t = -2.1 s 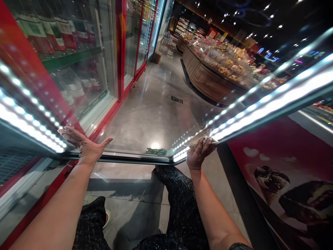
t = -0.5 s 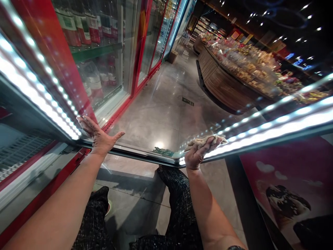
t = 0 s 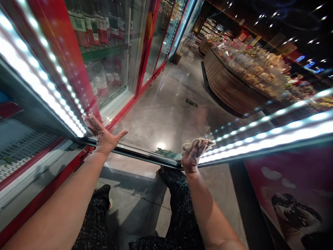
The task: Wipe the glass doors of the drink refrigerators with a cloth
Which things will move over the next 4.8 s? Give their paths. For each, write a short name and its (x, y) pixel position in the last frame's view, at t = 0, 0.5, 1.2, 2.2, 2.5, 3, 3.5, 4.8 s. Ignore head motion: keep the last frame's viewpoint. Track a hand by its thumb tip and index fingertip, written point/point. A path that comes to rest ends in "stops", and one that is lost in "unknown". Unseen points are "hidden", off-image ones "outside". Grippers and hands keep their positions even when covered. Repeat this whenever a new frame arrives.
beige cleaning cloth: (197, 145) (181, 145) (181, 141) (164, 140) (159, 133) (161, 134) (145, 137) (127, 132)
left hand: (128, 130)/(92, 114) (127, 129)/(91, 112) (113, 125)/(93, 113) (109, 124)/(89, 112) (103, 123)/(82, 112) (103, 124)/(87, 112) (98, 124)/(82, 112) (97, 127)/(83, 110)
right hand: (187, 149)/(195, 142) (176, 151)/(171, 143) (173, 147)/(171, 137) (161, 147)/(152, 139) (153, 140)/(144, 131) (158, 142)/(148, 133) (143, 144)/(134, 138) (125, 140)/(115, 133)

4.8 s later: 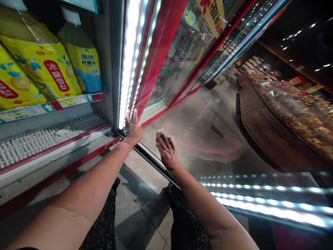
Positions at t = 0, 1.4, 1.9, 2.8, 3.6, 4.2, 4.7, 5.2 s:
beige cleaning cloth: (164, 140) (151, 117) (146, 118) (135, 108) (130, 104) (132, 97) (136, 102) (144, 104)
left hand: (140, 127)/(137, 110) (135, 122)/(135, 108) (131, 120)/(134, 107) (126, 113)/(122, 102) (119, 110)/(119, 101) (122, 111)/(123, 101) (126, 113)/(126, 100) (132, 115)/(134, 102)
right hand: (159, 146)/(154, 138) (145, 126)/(141, 114) (140, 126)/(136, 115) (129, 116)/(124, 106) (123, 113)/(117, 102) (125, 107)/(118, 96) (129, 111)/(125, 100) (137, 115)/(133, 103)

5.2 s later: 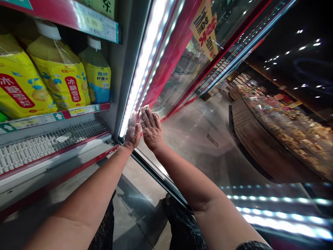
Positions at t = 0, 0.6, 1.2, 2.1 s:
beige cleaning cloth: (149, 115) (157, 124) (165, 133) (173, 150)
left hand: (138, 125)/(139, 113) (140, 126)/(141, 113) (147, 128)/(146, 115) (155, 132)/(147, 117)
right hand: (142, 125)/(138, 114) (152, 134)/(147, 122) (159, 142)/(155, 131) (166, 156)/(163, 147)

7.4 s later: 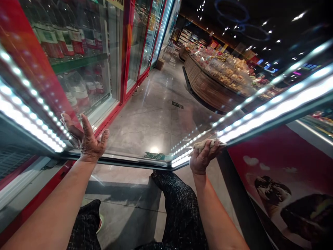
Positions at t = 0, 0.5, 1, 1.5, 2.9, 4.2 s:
beige cleaning cloth: (208, 146) (197, 144) (189, 144) (178, 140) (167, 135) (148, 121)
right hand: (196, 148)/(208, 140) (188, 147)/(202, 139) (180, 148)/(187, 141) (171, 145)/(175, 136) (158, 141)/(159, 130) (140, 130)/(135, 120)

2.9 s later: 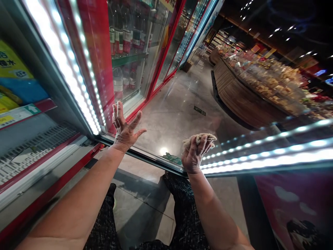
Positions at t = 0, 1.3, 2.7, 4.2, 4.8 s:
beige cleaning cloth: (200, 142) (180, 124) (141, 113) (111, 86) (95, 82)
left hand: (144, 128)/(140, 112) (133, 132)/(139, 118) (115, 121)/(125, 101) (70, 78)/(84, 49) (55, 56)/(74, 36)
right hand: (186, 145)/(193, 135) (169, 131)/(167, 119) (135, 122)/(126, 110) (104, 98)/(92, 82) (85, 91)/(73, 78)

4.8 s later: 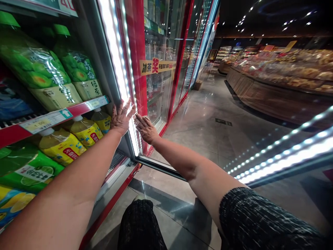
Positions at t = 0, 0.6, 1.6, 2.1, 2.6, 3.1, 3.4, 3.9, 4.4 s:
beige cleaning cloth: (142, 123) (139, 124) (151, 117) (159, 121) (164, 127) (171, 128) (184, 124) (192, 131) (192, 134)
left hand: (128, 116)/(135, 106) (130, 118)/(136, 106) (138, 126)/(134, 106) (141, 127)/(133, 106) (145, 127)/(133, 106) (154, 122)/(142, 100) (160, 125)/(150, 102) (163, 125)/(149, 103) (164, 125)/(150, 104)
right hand: (138, 129)/(132, 123) (136, 129)/(129, 122) (148, 125)/(141, 118) (155, 129)/(149, 122) (165, 134)/(155, 129) (169, 136)/(162, 129) (180, 134)/(174, 126) (189, 140)/(183, 131) (190, 145)/(184, 137)

